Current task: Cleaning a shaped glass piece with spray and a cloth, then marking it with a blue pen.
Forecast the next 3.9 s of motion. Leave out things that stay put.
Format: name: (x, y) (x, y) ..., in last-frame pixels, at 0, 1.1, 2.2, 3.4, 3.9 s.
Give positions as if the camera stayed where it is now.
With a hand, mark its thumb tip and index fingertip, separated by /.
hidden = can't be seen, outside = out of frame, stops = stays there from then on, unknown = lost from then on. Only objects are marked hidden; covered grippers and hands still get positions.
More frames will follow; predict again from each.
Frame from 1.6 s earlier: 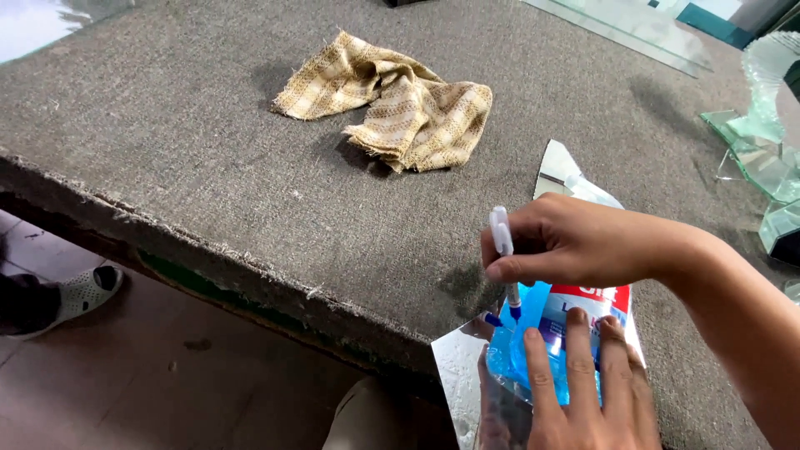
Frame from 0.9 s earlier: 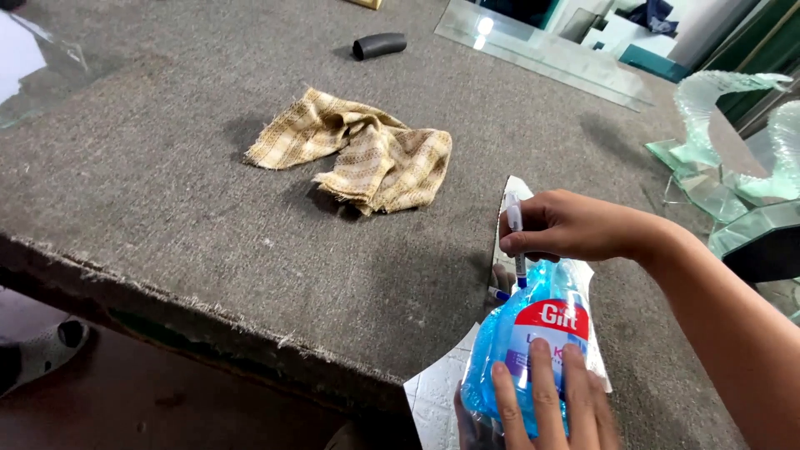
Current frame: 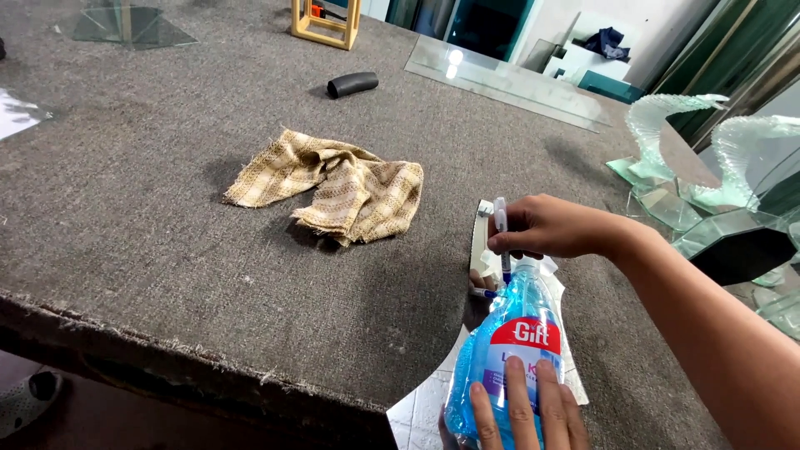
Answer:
white and blue marker pen: (502, 238) (511, 227) (491, 228) (506, 203) (555, 217)
left hand: (559, 391)/(544, 366) (559, 390)/(552, 370) (558, 392)/(556, 379) (552, 389)/(543, 366) (561, 396)/(562, 390)
right hand: (489, 246)/(501, 252) (499, 244)/(513, 243) (479, 243)/(494, 244) (496, 209)/(500, 214) (540, 222)/(543, 227)

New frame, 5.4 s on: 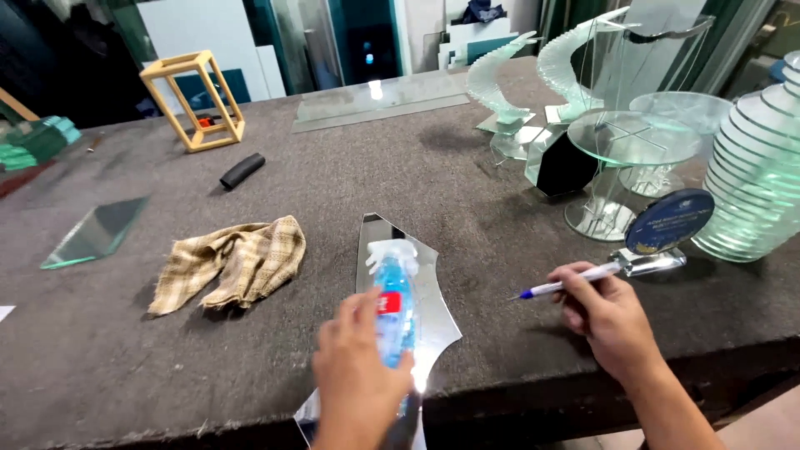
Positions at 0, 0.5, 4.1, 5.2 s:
blue glass cleaner spray bottle: (394, 319) (203, 315) (184, 301) (87, 324)
left hand: (402, 352)/(373, 289) (235, 344)/(204, 317) (226, 329)/(187, 304) (165, 326)/(39, 333)
right hand: (563, 272)/(550, 280) (570, 280)/(554, 286) (572, 273)/(559, 263) (555, 278)/(549, 280)

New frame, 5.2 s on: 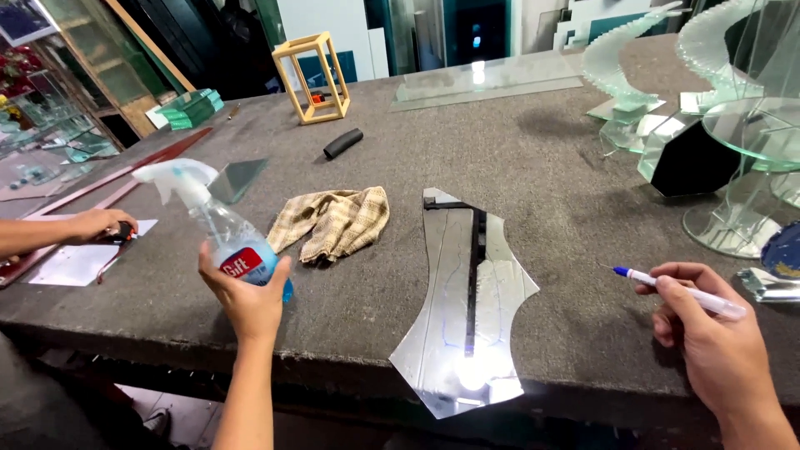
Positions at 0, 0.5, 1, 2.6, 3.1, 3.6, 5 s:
white and blue marker pen: (679, 290) (681, 286) (651, 280) (648, 269) (640, 268) (633, 268) (650, 264)
shaped mirror glass piece: (466, 306) (466, 306) (466, 306) (466, 306) (466, 306) (470, 299) (482, 297)
left hand: (285, 260)/(206, 247) (385, 289)/(382, 267) (398, 296)/(391, 271) unknown
right hand: (662, 279)/(654, 279) (677, 275)/(667, 273) (670, 271)/(662, 277) (674, 283)/(662, 273) (668, 279)/(653, 271) (675, 280)/(655, 271) (687, 275)/(683, 271)

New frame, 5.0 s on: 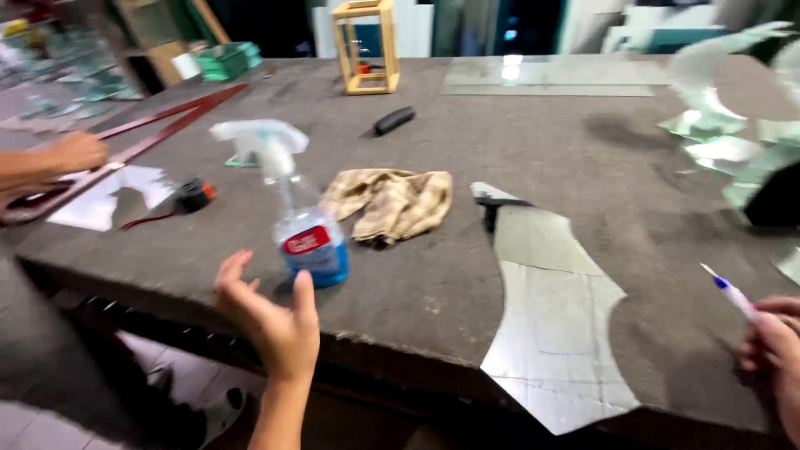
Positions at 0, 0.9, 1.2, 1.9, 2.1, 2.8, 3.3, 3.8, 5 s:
white and blue marker pen: (740, 301) (732, 318) (778, 338) (778, 338) hidden hidden hidden hidden hidden
beige checked cloth: (391, 202) (391, 202) (391, 202) (571, 313) (718, 404) (634, 321) (615, 303) (610, 283) (561, 281)
left hand: (302, 275)/(250, 257) (509, 323)/(484, 275) (463, 257)/(455, 238) (571, 372)/(578, 298) (515, 367)/(514, 304) (519, 334)/(507, 285) (521, 334)/(510, 286) (520, 334)/(509, 287) (674, 402)/(581, 239)
right hand: (762, 315)/(755, 310) (688, 330)/(692, 307) (621, 312)/(614, 294) (572, 325)/(547, 268) (755, 314)/(763, 258) (540, 269)/(535, 270) (532, 252)/(526, 261) (526, 232)/(529, 247) (550, 270)/(537, 207)

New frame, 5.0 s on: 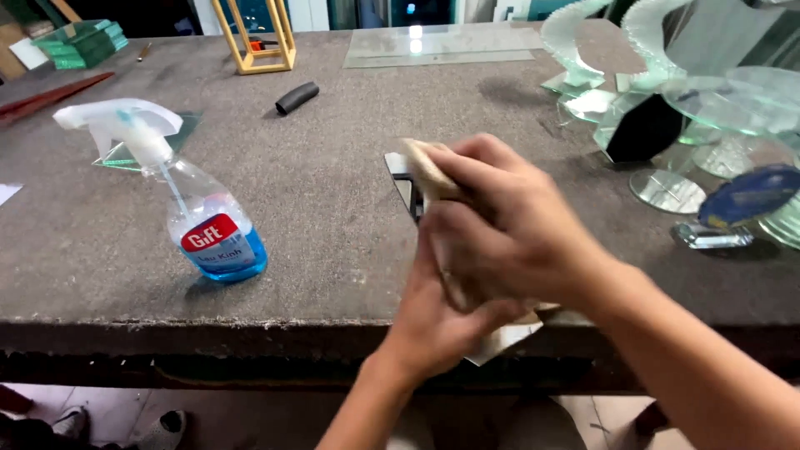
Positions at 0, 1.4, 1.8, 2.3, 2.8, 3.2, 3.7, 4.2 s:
white and blue marker pen: hidden (578, 302) (492, 360) (551, 347) (589, 326) (594, 302) (640, 250) (644, 223)
beige checked cloth: (450, 225) (311, 274) (309, 282) (365, 300) (346, 284) (340, 281) (370, 265) (380, 256)
shaped mirror glass piece: (456, 269) (456, 269) (466, 262) (474, 252) (476, 247) (475, 241) (483, 231) (489, 234)
left hand: (539, 305)/(463, 186) (370, 294)/(404, 247) (369, 264)/(375, 227) (447, 290)/(481, 286) (426, 274)/(436, 289) (463, 279)/(458, 248) (516, 286)/(498, 250) (506, 277)/(499, 246)
right hand: (437, 216)/(420, 160) (553, 335)/(561, 301) (465, 367)/(478, 367) (533, 343)/(535, 350) (568, 332)/(571, 327) (567, 335)/(568, 305) (622, 242)/(602, 233) (625, 221)/(636, 234)

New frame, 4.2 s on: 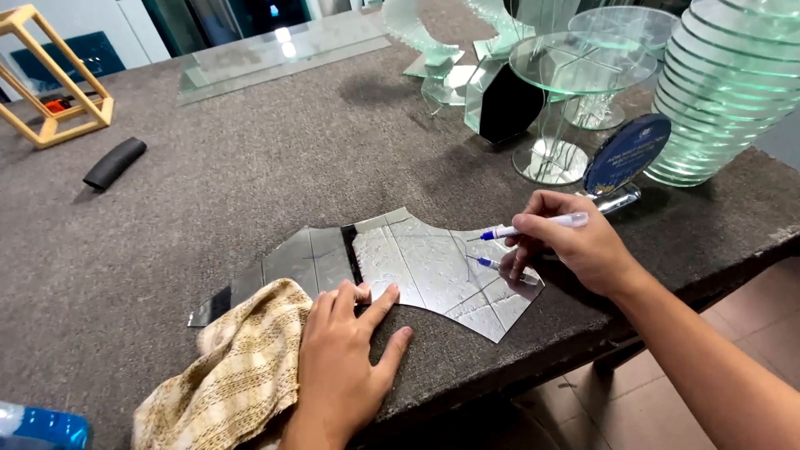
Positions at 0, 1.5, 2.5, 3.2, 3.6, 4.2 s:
white and blue marker pen: (531, 226) (536, 258) (539, 262) (537, 270) (546, 252) (544, 299)
beige checked cloth: (231, 375) (231, 375) (231, 375) (231, 375) (231, 375) (200, 418)
shaped mirror glass piece: (388, 265) (386, 267) (387, 266) (385, 266) (389, 266) (397, 294)
left hand: (409, 330)/(394, 288) (408, 330)/(395, 289) (407, 330)/(396, 289) (409, 331)/(396, 289) (410, 329)/(398, 288) (373, 306)/(360, 289)
right hand: (514, 221)/(529, 234) (511, 253)/(533, 265) (511, 258)/(529, 269) (511, 270)/(534, 278) (522, 253)/(542, 264) (520, 297)/(543, 302)

